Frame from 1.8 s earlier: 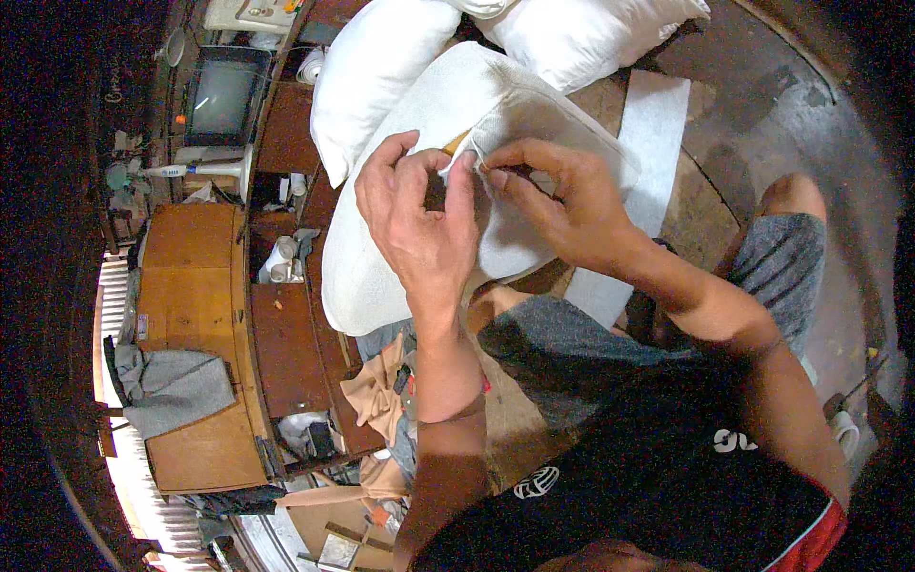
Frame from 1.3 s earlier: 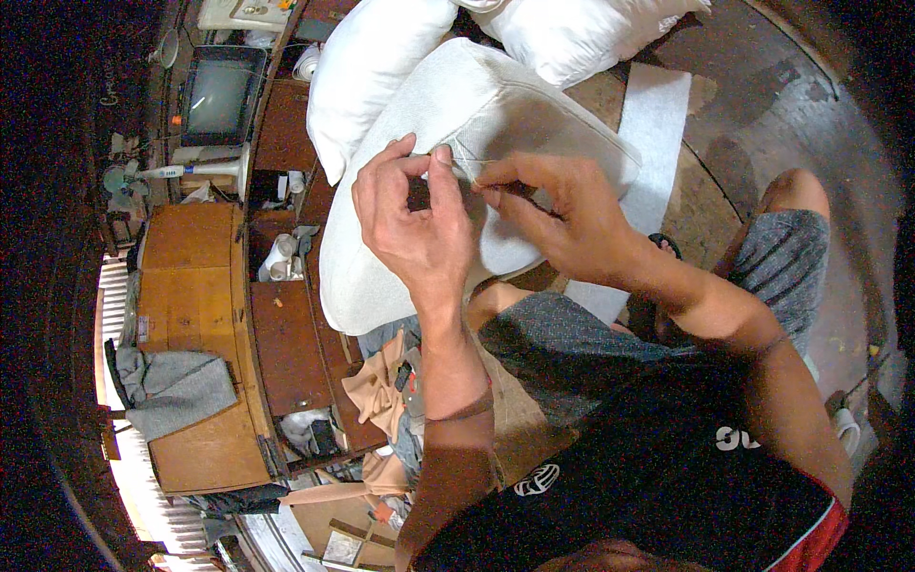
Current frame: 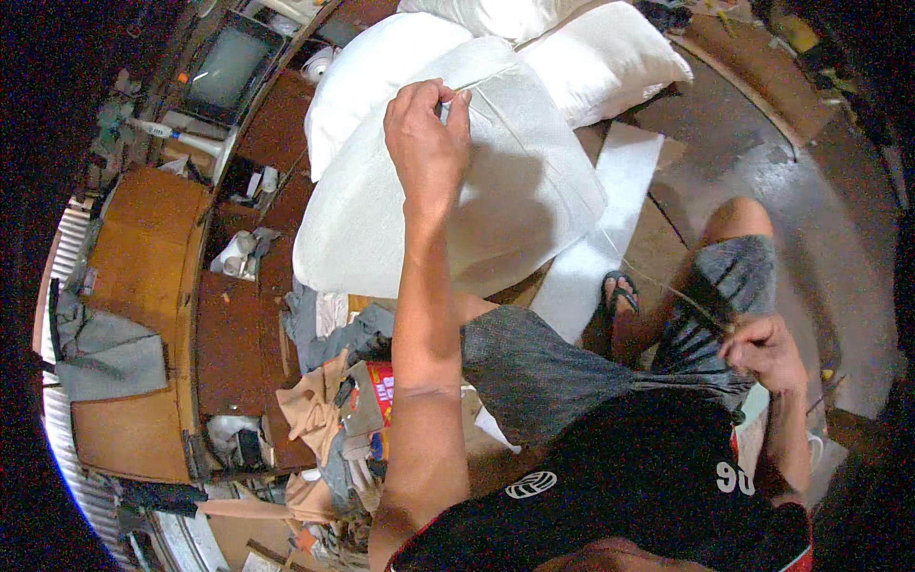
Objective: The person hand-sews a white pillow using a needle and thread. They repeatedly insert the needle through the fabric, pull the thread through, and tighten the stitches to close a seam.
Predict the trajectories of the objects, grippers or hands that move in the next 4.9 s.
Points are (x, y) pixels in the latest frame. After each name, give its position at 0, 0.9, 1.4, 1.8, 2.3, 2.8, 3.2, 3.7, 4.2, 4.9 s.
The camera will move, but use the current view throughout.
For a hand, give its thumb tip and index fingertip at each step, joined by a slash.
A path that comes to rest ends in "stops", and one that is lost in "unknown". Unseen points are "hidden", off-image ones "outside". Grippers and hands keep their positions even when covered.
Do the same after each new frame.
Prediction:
large off-white cushion: (450, 179) (441, 166) (430, 170) stops
curved needle with white thread: (723, 332) (519, 85) (508, 93) stops
left hand: (463, 95)/(448, 99) (480, 112)/(461, 100) (472, 115)/(462, 101) (476, 117)/(464, 104) (477, 117)/(464, 104) (480, 117)/(468, 104) (478, 115)/(464, 102) (481, 113)/(470, 102) stops
right hand: (727, 360)/(724, 358) (550, 100)/(541, 87) (532, 119)/(524, 103) (528, 117)/(520, 104) (526, 112)/(521, 103) (528, 111)/(523, 100) (527, 112)/(521, 101) (532, 108)/(524, 98) (539, 93)/(525, 87) (535, 100)/(525, 96)

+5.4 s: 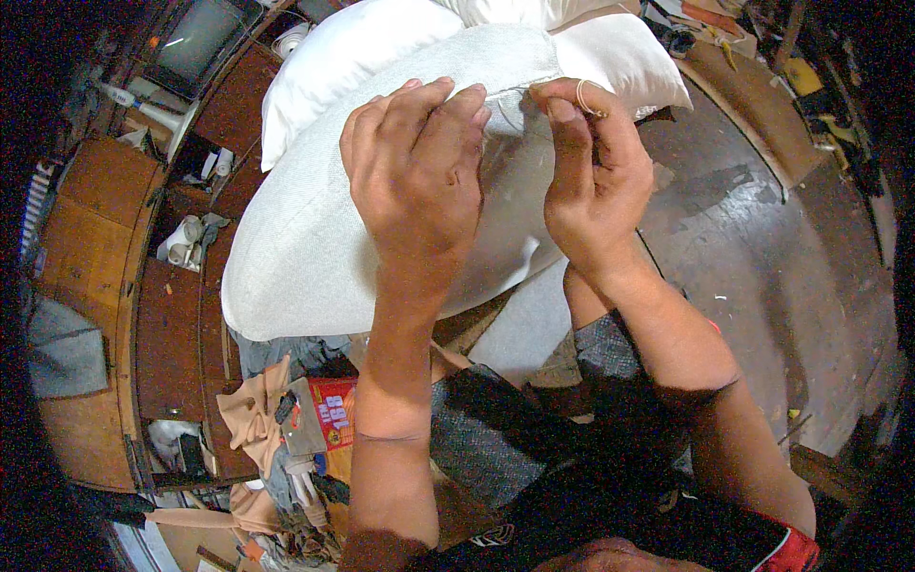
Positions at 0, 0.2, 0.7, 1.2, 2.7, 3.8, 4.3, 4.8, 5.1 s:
curved needle with white thread: (525, 89) (526, 89) (525, 90) (513, 88) (518, 90) (512, 92) (503, 97) (487, 102) (470, 101)
left hand: (478, 117)/(475, 95) (481, 117)/(477, 91) (482, 120)/(477, 98) (488, 116)/(486, 96) (483, 117)/(470, 105) (480, 122)/(465, 108) (479, 125)/(471, 113) (473, 116)/(464, 101) (466, 103)/(455, 97)
right hand: (553, 110)/(550, 96) (549, 112)/(550, 99) (548, 114)/(551, 96) (558, 95)/(538, 86) (563, 102)/(543, 89) (563, 93)/(541, 89) (554, 84)/(529, 85) (557, 86)/(531, 90) (549, 90)/(527, 95)

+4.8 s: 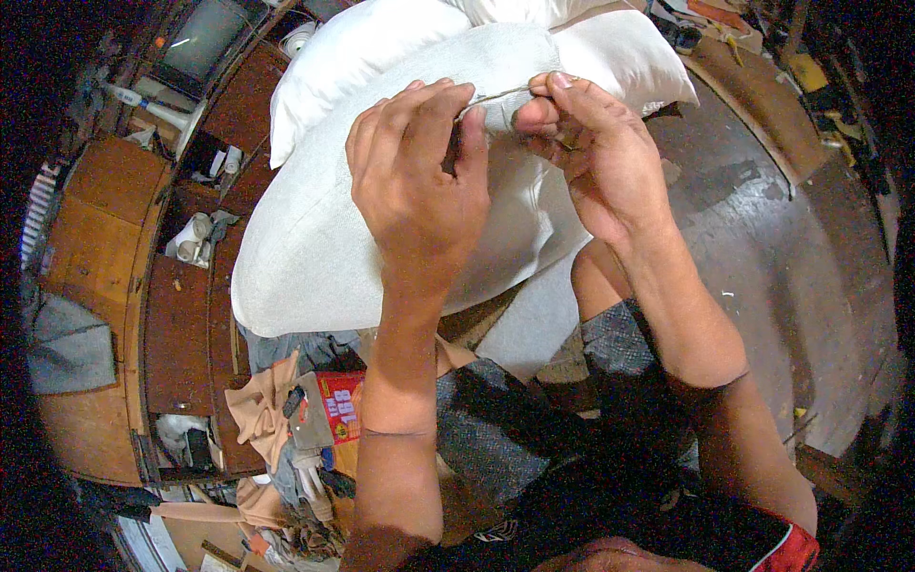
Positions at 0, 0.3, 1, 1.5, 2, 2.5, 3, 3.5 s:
large off-white cushion: (412, 183) (415, 180) (412, 172) (428, 174) stops
curved needle with white thread: (489, 96) (472, 94) (158, 493) (582, 409) (391, 213) (372, 215) (443, 210) (556, 141)
left hand: (475, 110)/(466, 94) (467, 97)/(456, 90) (171, 509)/(167, 485) (584, 434)/(583, 431) (378, 207)/(379, 203) (367, 221)/(364, 214) (432, 220)/(416, 213) (457, 189)/(412, 165)
right hand: (558, 79)/(533, 84) (549, 83)/(528, 88) (533, 97)/(531, 79) (493, 149)/(494, 139) (495, 274)/(494, 250) (590, 323)/(596, 306) (471, 255)/(462, 205) (571, 162)/(558, 132)

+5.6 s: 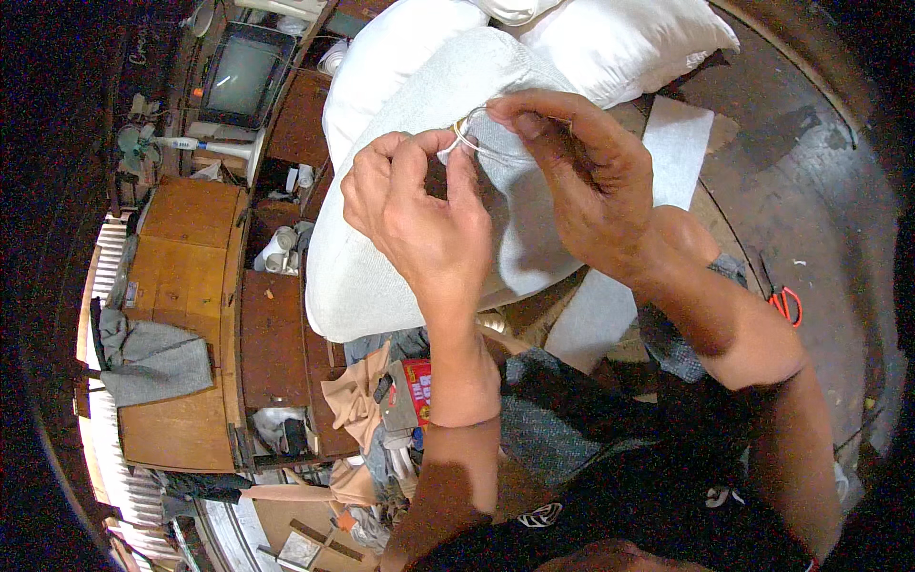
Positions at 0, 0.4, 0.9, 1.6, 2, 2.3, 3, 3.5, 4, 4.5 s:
curved needle with white thread: (480, 110) (478, 109) (475, 110) (482, 112) (484, 111) (479, 111) (484, 112) (477, 126) (465, 138) (391, 157)
left hand: (460, 151)/(444, 141) (464, 148)/(445, 140) (463, 148)/(444, 138) (465, 149)/(448, 139) (465, 148)/(447, 138) (465, 149)/(448, 140) (464, 148)/(448, 140) (468, 152)/(453, 144) (467, 149)/(450, 143) (378, 161)/(380, 158)
right hand: (527, 130)/(502, 108) (522, 138)/(498, 113) (519, 138)/(493, 113) (517, 125)/(504, 109) (515, 124)/(506, 104) (513, 130)/(503, 112) (518, 113)/(500, 103) (520, 99)/(491, 110) (530, 84)/(509, 96) (502, 114)/(497, 118)

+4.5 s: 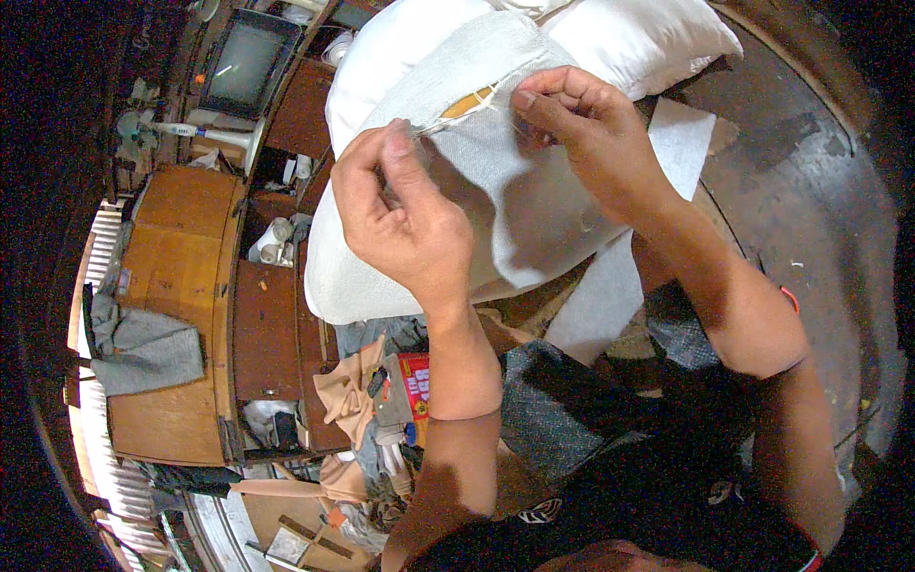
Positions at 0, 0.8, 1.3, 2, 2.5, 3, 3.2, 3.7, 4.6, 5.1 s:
large off-white cushion: (457, 176) (456, 176) (456, 194) (451, 176) (454, 174) (464, 178) (457, 175) (437, 189) (429, 202) (427, 203)
curved needle with white thread: (407, 132) (173, 389) (161, 406) (461, 197) (545, 190) (662, 190) (553, 87) (535, 97) (525, 98) (524, 100)
left hand: (394, 134)/(395, 133) (176, 385)/(179, 384) (159, 410)/(160, 409) (448, 176)/(443, 154) (467, 156)/(442, 108) (477, 154)/(473, 157) (482, 149)/(470, 159) (485, 142)/(462, 113) (512, 146)/(485, 116) (511, 141)/(484, 113)
right hand: (519, 97)/(512, 102) (546, 78)/(543, 69) (539, 85)/(549, 61) (504, 253)/(471, 210) unknown

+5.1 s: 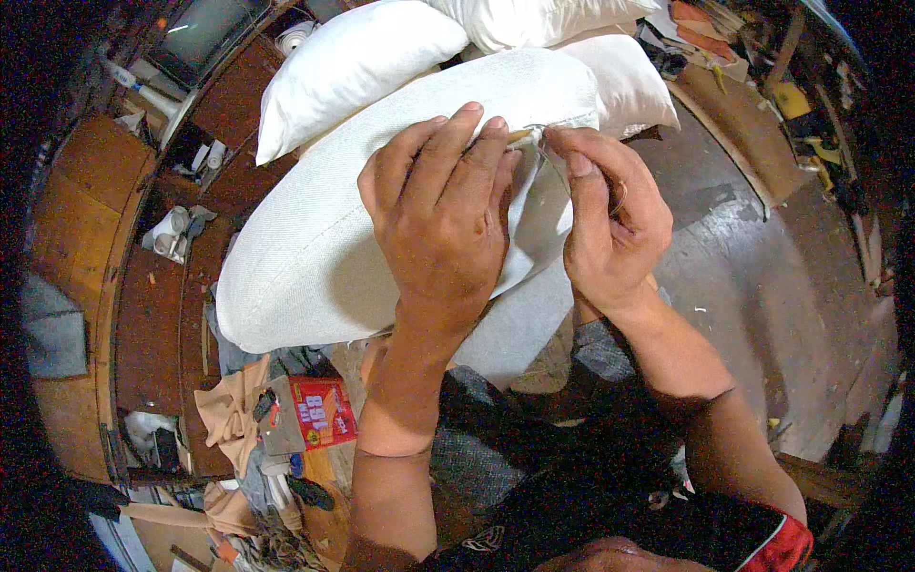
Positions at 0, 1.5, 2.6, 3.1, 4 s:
large off-white cushion: (410, 204) (423, 200) (441, 198) (439, 193) (430, 194)
curved needle with white thread: (538, 129) (532, 129) (188, 201) (348, 450) (541, 435)
left hand: (509, 163)/(496, 129) (511, 162)/(505, 129) (123, 264)/(133, 236) (355, 471)/(361, 466) (552, 433)/(552, 423)
right hand: (576, 160)/(568, 138) (589, 122)/(559, 116) (558, 118)/(549, 89) (539, 125)/(539, 77) (492, 180)/(512, 136)

